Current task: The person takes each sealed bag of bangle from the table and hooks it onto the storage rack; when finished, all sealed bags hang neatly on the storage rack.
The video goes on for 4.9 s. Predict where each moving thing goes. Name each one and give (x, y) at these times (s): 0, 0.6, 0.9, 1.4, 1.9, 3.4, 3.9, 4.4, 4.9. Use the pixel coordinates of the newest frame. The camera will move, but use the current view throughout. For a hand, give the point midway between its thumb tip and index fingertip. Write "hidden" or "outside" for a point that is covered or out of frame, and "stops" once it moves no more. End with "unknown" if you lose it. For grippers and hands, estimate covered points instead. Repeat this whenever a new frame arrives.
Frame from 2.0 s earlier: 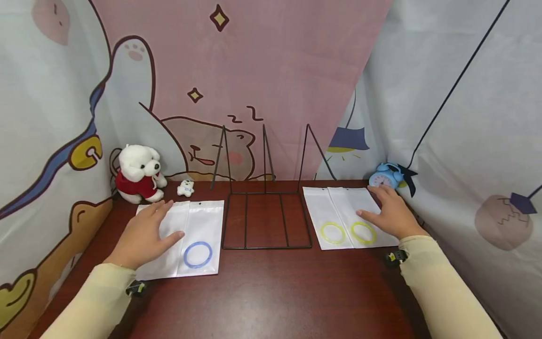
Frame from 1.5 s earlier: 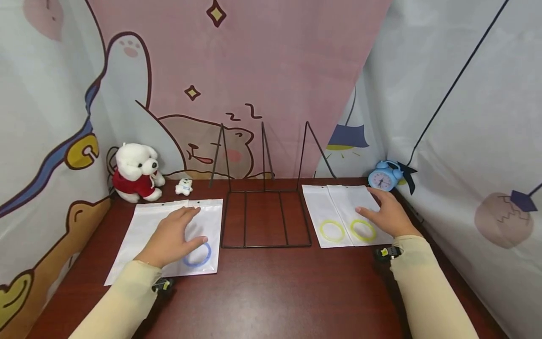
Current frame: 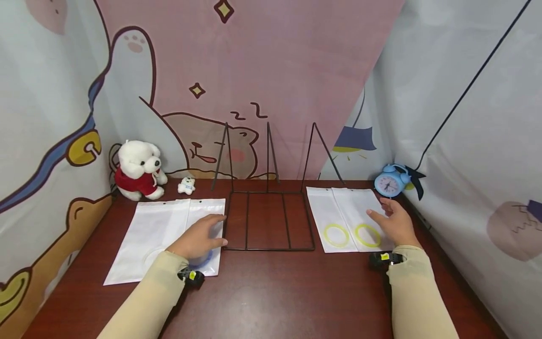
right hand: (382, 205) (384, 207) (385, 210) (389, 215) (392, 221) (395, 219) (394, 218) (395, 219) (394, 214)

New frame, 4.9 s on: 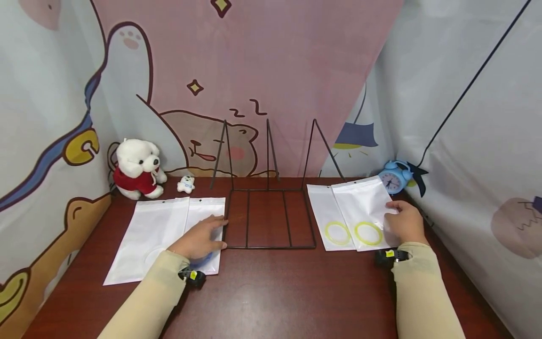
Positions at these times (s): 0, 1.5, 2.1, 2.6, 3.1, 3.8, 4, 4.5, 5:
white sealed bag with yellow bangle: (366, 213) (360, 205) (354, 200) (352, 200) (350, 204) (352, 208) (352, 208) (351, 206) (346, 204)
right hand: (396, 211) (388, 193) (384, 189) (381, 188) (378, 191) (380, 195) (381, 196) (383, 193) (376, 188)

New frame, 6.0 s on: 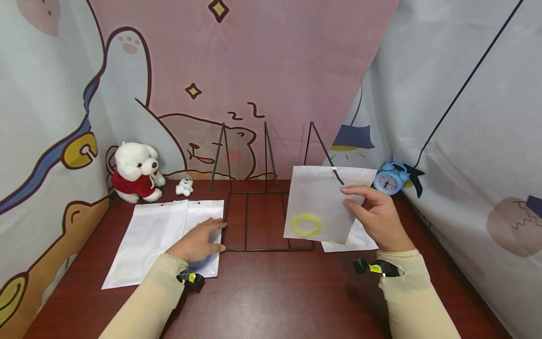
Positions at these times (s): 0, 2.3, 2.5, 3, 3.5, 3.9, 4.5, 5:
white sealed bag with yellow bangle: (326, 203) (321, 180) (323, 175) (320, 170) (320, 167) (312, 159) stops
right hand: (350, 196) (342, 197) (345, 192) (343, 193) (341, 194) (343, 193) (360, 205) (363, 219)

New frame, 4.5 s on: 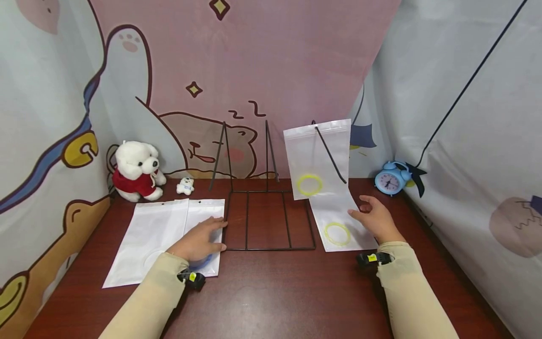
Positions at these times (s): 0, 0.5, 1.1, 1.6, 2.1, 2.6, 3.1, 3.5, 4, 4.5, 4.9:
white sealed bag with yellow bangle: (336, 219) (336, 219) (336, 219) (336, 217) (339, 216) (343, 217) (346, 217) (351, 213) (371, 201) (385, 194) (379, 189)
right hand: (362, 204) (364, 219) (365, 220) (366, 216) (366, 216) (366, 213) (368, 208) (377, 201) (399, 192) (412, 189) (413, 186)

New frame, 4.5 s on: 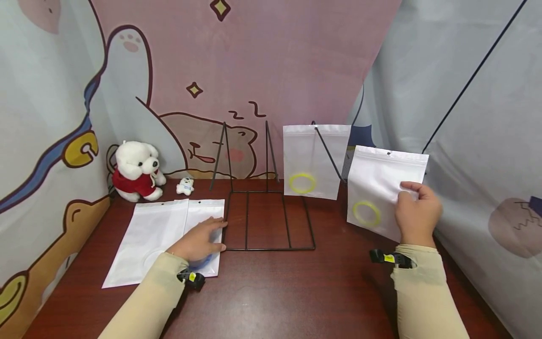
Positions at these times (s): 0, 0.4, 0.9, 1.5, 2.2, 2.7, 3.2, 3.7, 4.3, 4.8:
white sealed bag with yellow bangle: (384, 193) (379, 188) (355, 194) (310, 210) (295, 218) (295, 210) (293, 205) (289, 209) (285, 212) (283, 213)
right hand: (411, 189) (413, 187) (387, 192) (341, 205) (329, 218) (329, 212) (325, 209) (320, 219) (317, 230) (318, 240)

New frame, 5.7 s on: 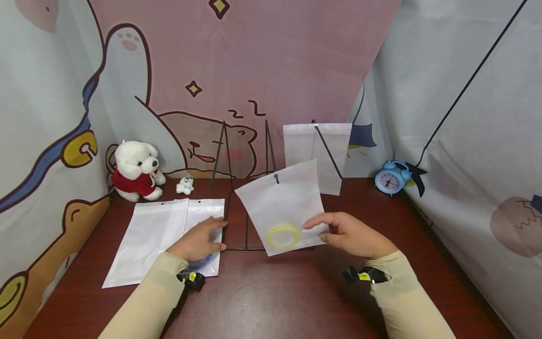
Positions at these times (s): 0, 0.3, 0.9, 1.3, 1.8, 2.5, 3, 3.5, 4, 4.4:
white sealed bag with yellow bangle: (285, 208) (286, 200) (288, 182) (288, 169) (288, 163) (270, 164) stops
right hand: (320, 234) (321, 226) (323, 207) (322, 202) (322, 204) (317, 209) (322, 235) stops

